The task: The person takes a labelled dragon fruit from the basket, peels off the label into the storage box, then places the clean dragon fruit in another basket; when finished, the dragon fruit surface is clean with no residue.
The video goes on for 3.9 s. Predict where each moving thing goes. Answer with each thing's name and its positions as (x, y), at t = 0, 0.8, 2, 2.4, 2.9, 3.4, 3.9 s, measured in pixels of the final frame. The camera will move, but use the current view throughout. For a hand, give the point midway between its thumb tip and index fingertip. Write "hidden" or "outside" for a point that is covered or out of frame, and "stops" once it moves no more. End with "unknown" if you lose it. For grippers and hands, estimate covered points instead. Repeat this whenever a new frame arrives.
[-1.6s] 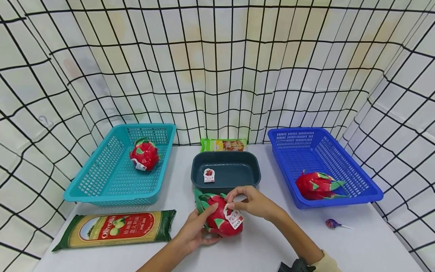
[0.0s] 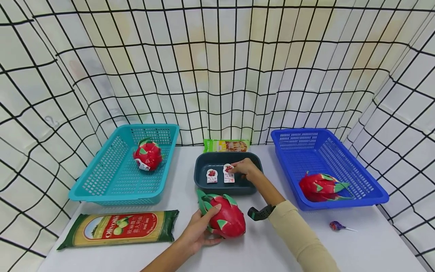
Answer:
red dragon fruit: (225, 217) (224, 218) (224, 218) (223, 220) (223, 222) (228, 221) (233, 203)
left hand: (207, 206) (206, 207) (206, 206) (205, 208) (206, 206) (212, 203) (220, 191)
right hand: (221, 168) (222, 174) (224, 167) (235, 158) (288, 143) (334, 151) (350, 162)

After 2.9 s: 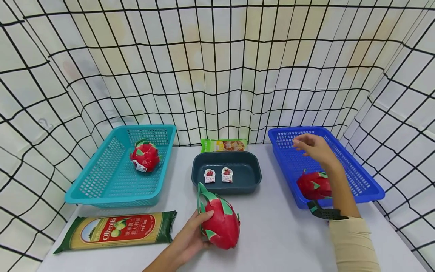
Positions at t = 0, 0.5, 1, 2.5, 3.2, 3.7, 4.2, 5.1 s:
red dragon fruit: (220, 221) (226, 221) (231, 203) (296, 145) (304, 151) (303, 151) (306, 155) (323, 160)
left hand: (203, 206) (209, 203) (217, 191) (282, 142) (290, 147) (289, 148) (293, 153) (308, 155)
right hand: (284, 142) (330, 149) (346, 160) stops

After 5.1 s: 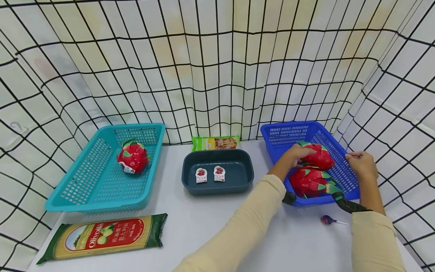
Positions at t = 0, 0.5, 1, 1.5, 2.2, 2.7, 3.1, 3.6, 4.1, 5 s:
left hand: (301, 152) (297, 146) (292, 141) (287, 140) (247, 157) (177, 148) (131, 140) (108, 144) (102, 150) (117, 152)
right hand: (340, 156) (340, 156) (341, 157) (340, 157) (339, 156) (333, 143) (278, 129) (173, 173) (140, 182) (139, 182)

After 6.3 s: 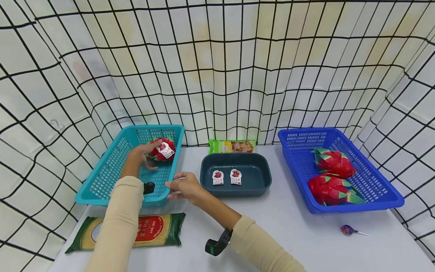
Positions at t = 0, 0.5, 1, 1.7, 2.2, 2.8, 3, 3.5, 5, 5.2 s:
red dragon fruit: (162, 150) (161, 152) (156, 150) (151, 143) (156, 143) (179, 171) (190, 192) (214, 231) (221, 223) (221, 223)
white fruit label sticker: (165, 150) (165, 152) (158, 150) (153, 143) (158, 143) (185, 175) (197, 196) (223, 238) (230, 232) (230, 232)
left hand: (147, 147) (148, 147) (142, 144) (137, 135) (145, 131) (164, 153) (173, 170) (197, 206) (208, 204) (209, 204)
right hand: (161, 180) (161, 180) (161, 180) (161, 180) (169, 172) (207, 173) (215, 176) (222, 200) (222, 221) (220, 221)

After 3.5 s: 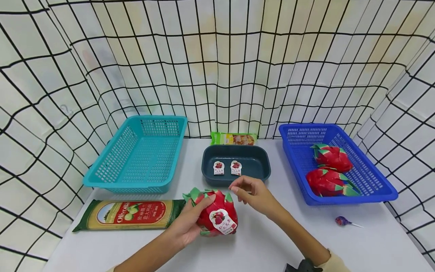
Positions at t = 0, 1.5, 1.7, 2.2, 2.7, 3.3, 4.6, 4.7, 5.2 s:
white fruit label sticker: (223, 221) (229, 217) (229, 217) (229, 219) (230, 220) (236, 226) (249, 165) (248, 165) (249, 169)
left hand: (198, 193) (209, 193) (210, 193) (207, 193) stops
right hand: (223, 188) (222, 208) (220, 207) (221, 210) (222, 213) (226, 213) (241, 161) stops

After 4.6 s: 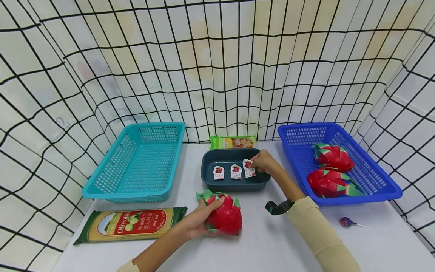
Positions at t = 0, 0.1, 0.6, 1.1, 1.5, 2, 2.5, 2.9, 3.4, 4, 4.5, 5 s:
red dragon fruit: (224, 215) (224, 215) (224, 215) (224, 215) (224, 215) (223, 216) (221, 217) (226, 232) (248, 239) (288, 179) (304, 146) (311, 146)
left hand: (205, 200) (205, 200) (205, 200) (206, 200) (206, 200) (207, 201) (206, 203) (212, 214) (237, 217) (271, 166) (286, 135) (294, 134)
right hand: (241, 165) (241, 165) (242, 167) (245, 164) (245, 164) (241, 162) (247, 152) (294, 138) (370, 156) (372, 166) stops

